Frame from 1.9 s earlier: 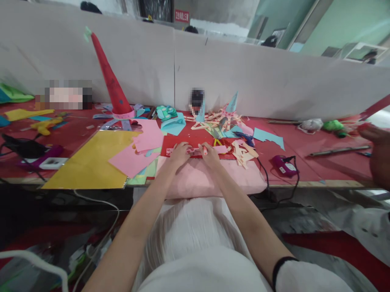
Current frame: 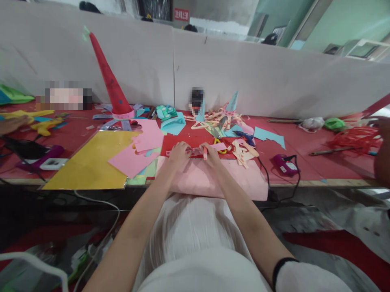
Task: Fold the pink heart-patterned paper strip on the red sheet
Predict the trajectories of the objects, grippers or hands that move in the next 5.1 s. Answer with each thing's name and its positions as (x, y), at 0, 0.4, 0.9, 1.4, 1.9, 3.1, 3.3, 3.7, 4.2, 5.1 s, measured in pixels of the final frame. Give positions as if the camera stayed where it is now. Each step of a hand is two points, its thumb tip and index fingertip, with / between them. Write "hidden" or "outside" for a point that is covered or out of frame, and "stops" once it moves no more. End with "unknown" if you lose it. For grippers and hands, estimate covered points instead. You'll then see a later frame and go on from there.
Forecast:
pink marker pen: (205, 152) (204, 153) (200, 144) (202, 143) (211, 143) stops
right hand: (200, 147)/(200, 150) (199, 147)/(200, 150) (202, 130)/(195, 140) (201, 134)/(197, 144) (199, 138)/(203, 146) (200, 141)/(205, 146) (199, 143)/(205, 147) stops

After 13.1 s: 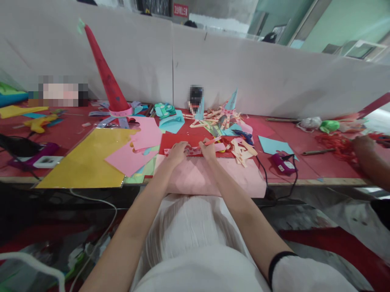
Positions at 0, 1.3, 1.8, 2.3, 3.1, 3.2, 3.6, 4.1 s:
left hand: (186, 150)/(191, 147) (186, 150)/(191, 147) (186, 150)/(190, 146) (186, 150)/(191, 147) (188, 150)/(188, 146) (189, 150)/(187, 146) (184, 147)/(186, 144) (183, 143)/(187, 141)
right hand: (200, 142)/(205, 146) (199, 143)/(205, 146) (199, 143)/(204, 146) (199, 143)/(204, 146) (208, 136)/(206, 137) (210, 135)/(207, 137) (213, 135)/(210, 136) (208, 136)/(204, 136)

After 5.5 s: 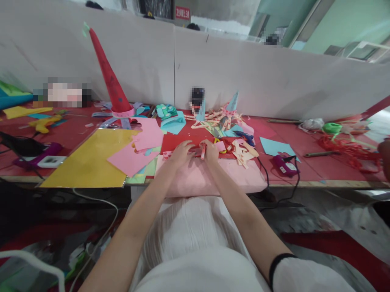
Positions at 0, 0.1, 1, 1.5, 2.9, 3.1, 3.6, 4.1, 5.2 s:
pink marker pen: (203, 152) (203, 152) (206, 149) (209, 145) stops
left hand: (194, 152)/(196, 146) (194, 153)/(195, 146) (193, 152)/(193, 147) (191, 154)/(194, 148) (184, 151)/(192, 150) stops
right hand: (202, 145)/(200, 145) (202, 145)/(200, 145) (205, 140)/(203, 141) (205, 135)/(199, 143) (199, 146)/(204, 149) (199, 146)/(204, 149) (197, 146)/(202, 149) (199, 147)/(204, 149) (200, 146)/(204, 148)

